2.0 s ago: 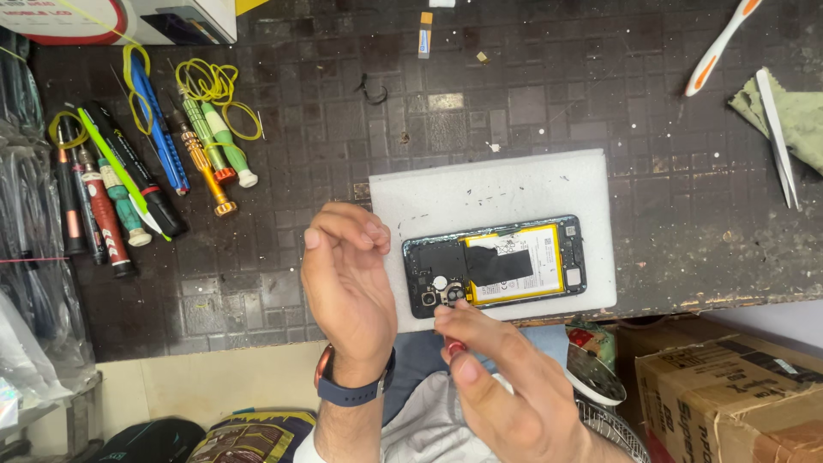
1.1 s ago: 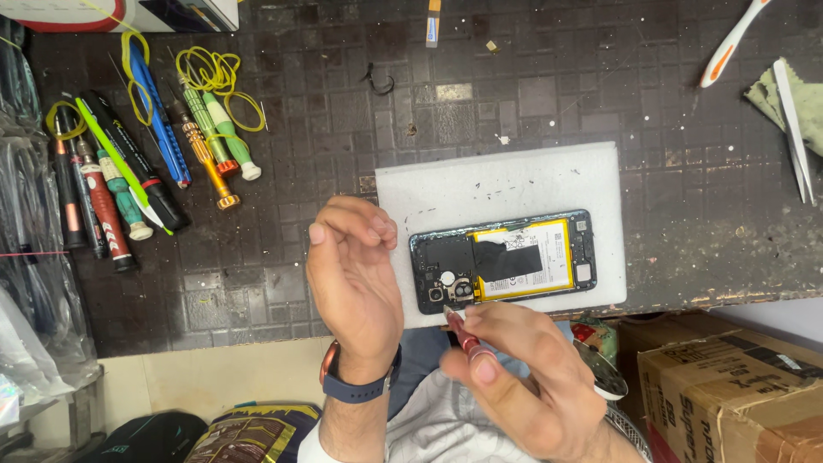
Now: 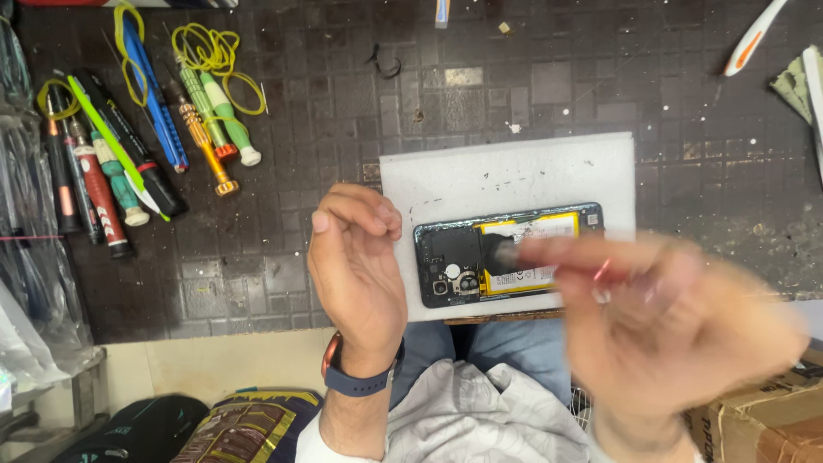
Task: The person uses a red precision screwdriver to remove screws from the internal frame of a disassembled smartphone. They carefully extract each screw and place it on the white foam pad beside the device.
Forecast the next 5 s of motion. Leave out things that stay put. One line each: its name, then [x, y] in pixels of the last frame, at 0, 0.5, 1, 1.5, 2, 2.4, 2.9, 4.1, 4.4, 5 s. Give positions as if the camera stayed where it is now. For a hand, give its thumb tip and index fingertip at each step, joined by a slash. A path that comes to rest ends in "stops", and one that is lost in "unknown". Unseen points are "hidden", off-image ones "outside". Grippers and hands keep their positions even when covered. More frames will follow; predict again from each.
red precision screwdriver: [585, 266] [568, 84] [552, 90] [591, 144] [500, 242] [497, 244] [498, 246] [507, 249] [573, 217] [612, 218]
left hand: [316, 216]/[369, 230] [322, 218]/[372, 233] [323, 217]/[373, 232] [327, 211]/[378, 222] [330, 207]/[382, 221] [328, 210]/[381, 224] [326, 213]/[381, 229] [326, 211]/[383, 229] [458, 246]/[452, 226] [502, 238]/[498, 218]
right hand: [565, 269]/[634, 245] [549, 98]/[616, 52] [537, 96]/[595, 53] [571, 165]/[676, 94] [487, 265]/[541, 189] [482, 266]/[533, 190] [481, 267]/[534, 195] [488, 268]/[544, 201] [555, 221]/[632, 174] [584, 218]/[684, 201]

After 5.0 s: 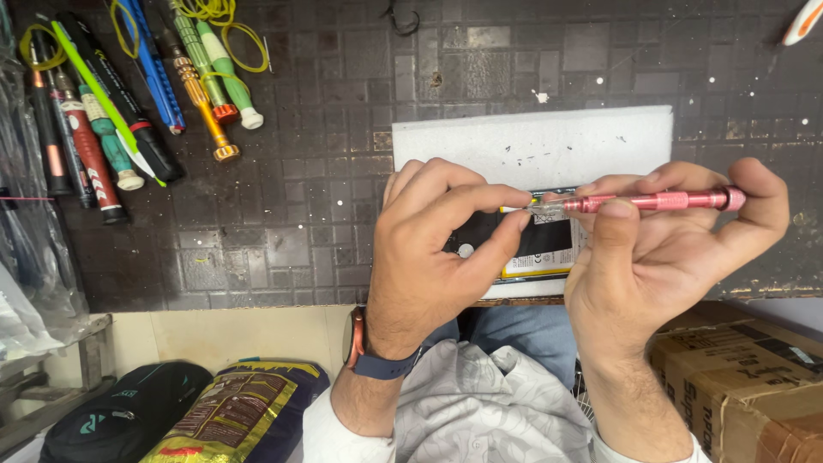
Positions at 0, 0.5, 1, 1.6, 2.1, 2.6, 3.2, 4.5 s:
red precision screwdriver: [639, 202] [640, 205] [643, 211] [583, 239] [485, 278] [479, 283] [481, 291] [451, 298]
left hand: [519, 218]/[517, 197] [519, 217]/[519, 197] [522, 215]/[522, 191] [380, 183]/[419, 157] [352, 185]/[390, 163] [347, 182]/[388, 166] stops
right hand: [608, 200]/[721, 186] [614, 202]/[726, 188] [616, 205]/[750, 191] [533, 249]/[690, 209] [462, 299]/[503, 260] [456, 298]/[487, 269] [464, 328]/[489, 303] [429, 331]/[443, 305]

